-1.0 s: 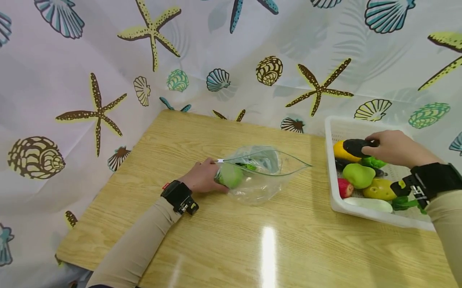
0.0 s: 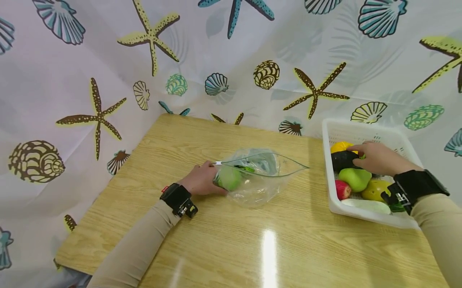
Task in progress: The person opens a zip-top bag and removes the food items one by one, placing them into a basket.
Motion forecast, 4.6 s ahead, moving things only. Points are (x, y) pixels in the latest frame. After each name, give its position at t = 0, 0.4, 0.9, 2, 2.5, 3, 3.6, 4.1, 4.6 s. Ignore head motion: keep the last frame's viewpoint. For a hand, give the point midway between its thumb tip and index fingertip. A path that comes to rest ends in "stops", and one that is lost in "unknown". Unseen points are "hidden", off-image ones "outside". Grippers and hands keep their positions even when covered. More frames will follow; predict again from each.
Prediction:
right hand: (345, 155) (342, 155) (291, 162) (249, 173) (245, 170) (244, 166) (245, 162) stops

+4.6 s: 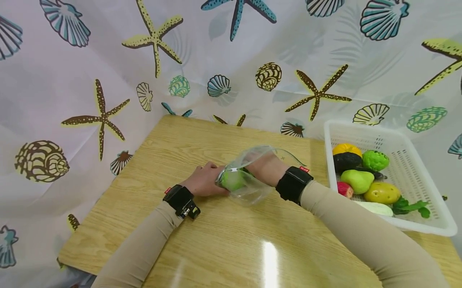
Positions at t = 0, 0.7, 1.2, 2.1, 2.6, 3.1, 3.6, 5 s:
green artichoke with dark speckles: hidden (247, 175) (249, 171) (328, 139) (363, 137) (374, 159) stops
right hand: (249, 165) (249, 170) (251, 169) (325, 137) (359, 134) (367, 154) (361, 152) (254, 168)

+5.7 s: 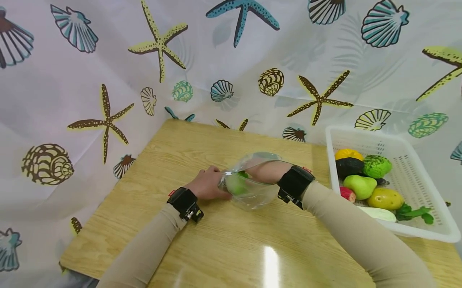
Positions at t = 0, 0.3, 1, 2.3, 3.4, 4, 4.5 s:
clear zip-top bag: (255, 182) (255, 181) (256, 181) (257, 180) (261, 180) (268, 171) hidden
bumpy bright green custard apple: (238, 183) (238, 183) (239, 183) (307, 167) (375, 200) (376, 199) hidden
left hand: (232, 185) (233, 182) (233, 181) (233, 180) (235, 182) (241, 161) unknown
right hand: (244, 176) (242, 176) (246, 180) (307, 166) (368, 193) (371, 193) unknown

